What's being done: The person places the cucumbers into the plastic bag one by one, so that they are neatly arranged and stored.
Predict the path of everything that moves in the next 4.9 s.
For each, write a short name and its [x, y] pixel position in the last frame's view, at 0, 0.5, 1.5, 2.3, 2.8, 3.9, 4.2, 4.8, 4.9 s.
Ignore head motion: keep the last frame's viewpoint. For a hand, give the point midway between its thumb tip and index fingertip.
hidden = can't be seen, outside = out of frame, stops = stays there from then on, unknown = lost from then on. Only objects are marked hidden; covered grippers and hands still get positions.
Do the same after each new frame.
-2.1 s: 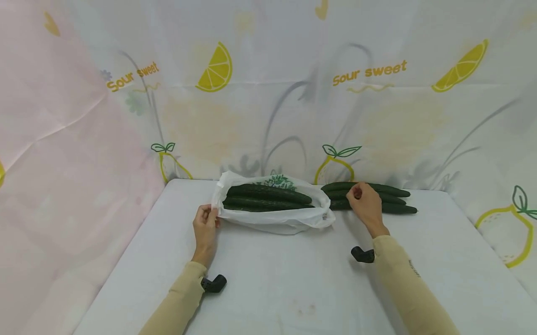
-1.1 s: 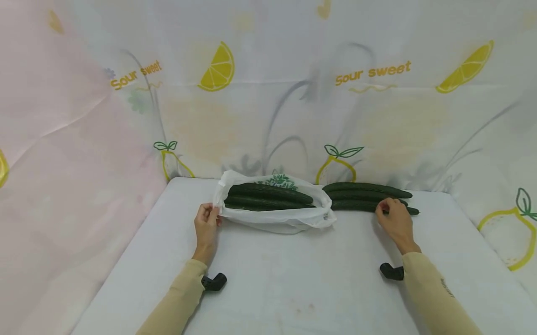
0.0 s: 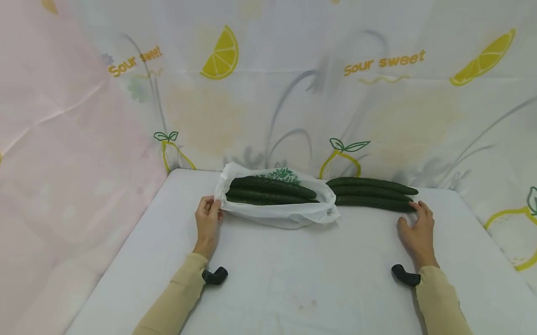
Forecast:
long dark green cucumber: [375, 202] [375, 202] [374, 205] [371, 210] [372, 210] [375, 205] [377, 204] [388, 193] [388, 192]
right hand: [405, 210] [401, 210] [397, 211] [388, 213] [388, 214] [396, 213] [400, 213] [411, 209] [412, 209]

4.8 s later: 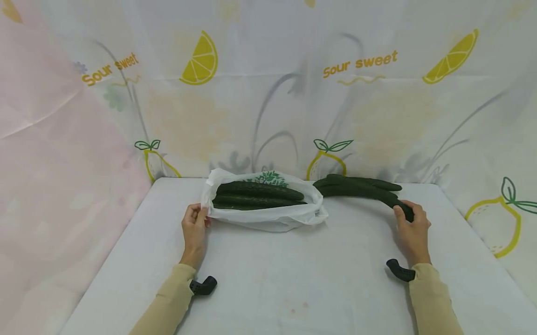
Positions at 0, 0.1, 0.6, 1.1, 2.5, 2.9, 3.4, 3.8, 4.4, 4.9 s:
long dark green cucumber: [373, 190] [373, 189] [371, 189] [368, 186] [350, 181] [343, 181] [334, 183] [328, 185] [318, 187] [307, 188]
right hand: [396, 205] [397, 204] [395, 203] [392, 199] [375, 189] [368, 189] [358, 191] [352, 191] [340, 192] [331, 193]

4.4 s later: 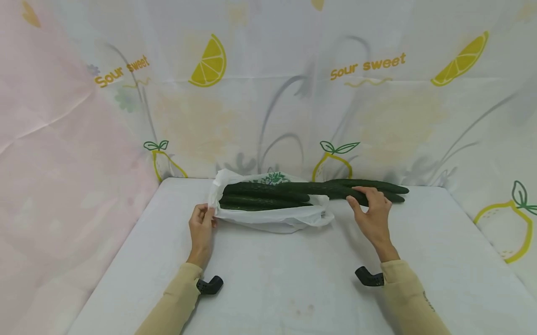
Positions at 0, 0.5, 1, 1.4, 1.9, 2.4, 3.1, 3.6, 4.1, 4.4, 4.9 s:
long dark green cucumber: [324, 189] [314, 190] [305, 191] [300, 191] [294, 192] [286, 193] [274, 193] [265, 194] [259, 194] [256, 195] [256, 198]
right hand: [347, 194] [337, 195] [328, 195] [322, 195] [316, 195] [308, 195] [296, 193] [288, 193] [281, 192] [276, 194] [276, 198]

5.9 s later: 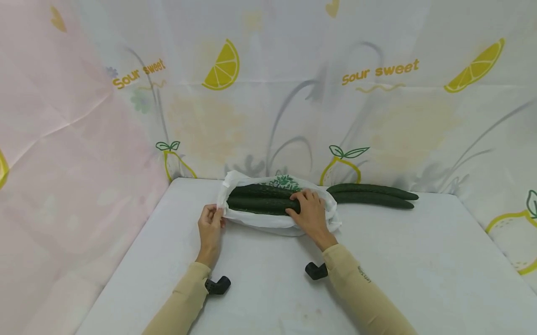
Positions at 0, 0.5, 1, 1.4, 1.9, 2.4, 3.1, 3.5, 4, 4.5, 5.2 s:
right hand: [284, 205] [286, 205] [296, 202] [313, 201] [331, 200] [351, 203] [382, 209] [400, 211] [403, 209] [397, 203] [390, 203]

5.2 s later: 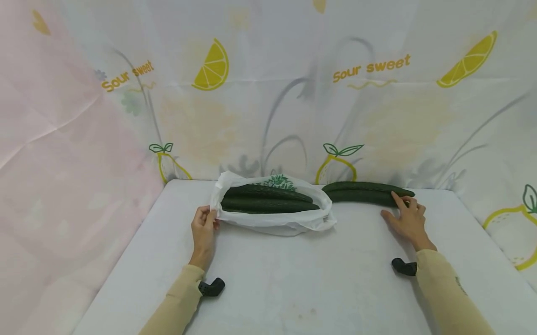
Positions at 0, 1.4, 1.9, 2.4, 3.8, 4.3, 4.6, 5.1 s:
long dark green cucumber: [365, 195] [366, 206] [373, 204] [375, 201] [363, 197] [354, 199] [348, 199] [338, 202]
right hand: [386, 200] [383, 212] [394, 215] [399, 216] [387, 211] [378, 211] [372, 211] [362, 213]

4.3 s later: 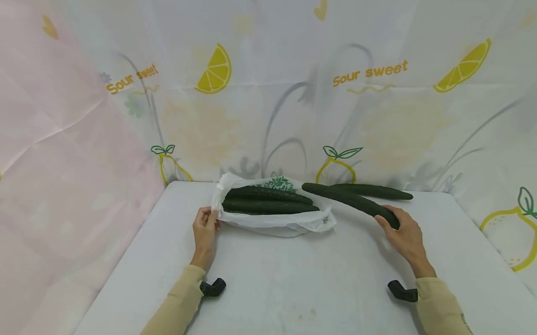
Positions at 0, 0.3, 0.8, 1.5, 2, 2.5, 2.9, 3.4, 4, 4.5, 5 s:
long dark green cucumber: [353, 200] [347, 201] [338, 204] [327, 207] [320, 210] [317, 212] [315, 212] [307, 214] [294, 215] [291, 215] [287, 215]
right hand: [377, 213] [371, 213] [361, 214] [353, 215] [347, 217] [343, 218] [341, 219] [333, 220] [320, 219] [316, 220] [313, 219]

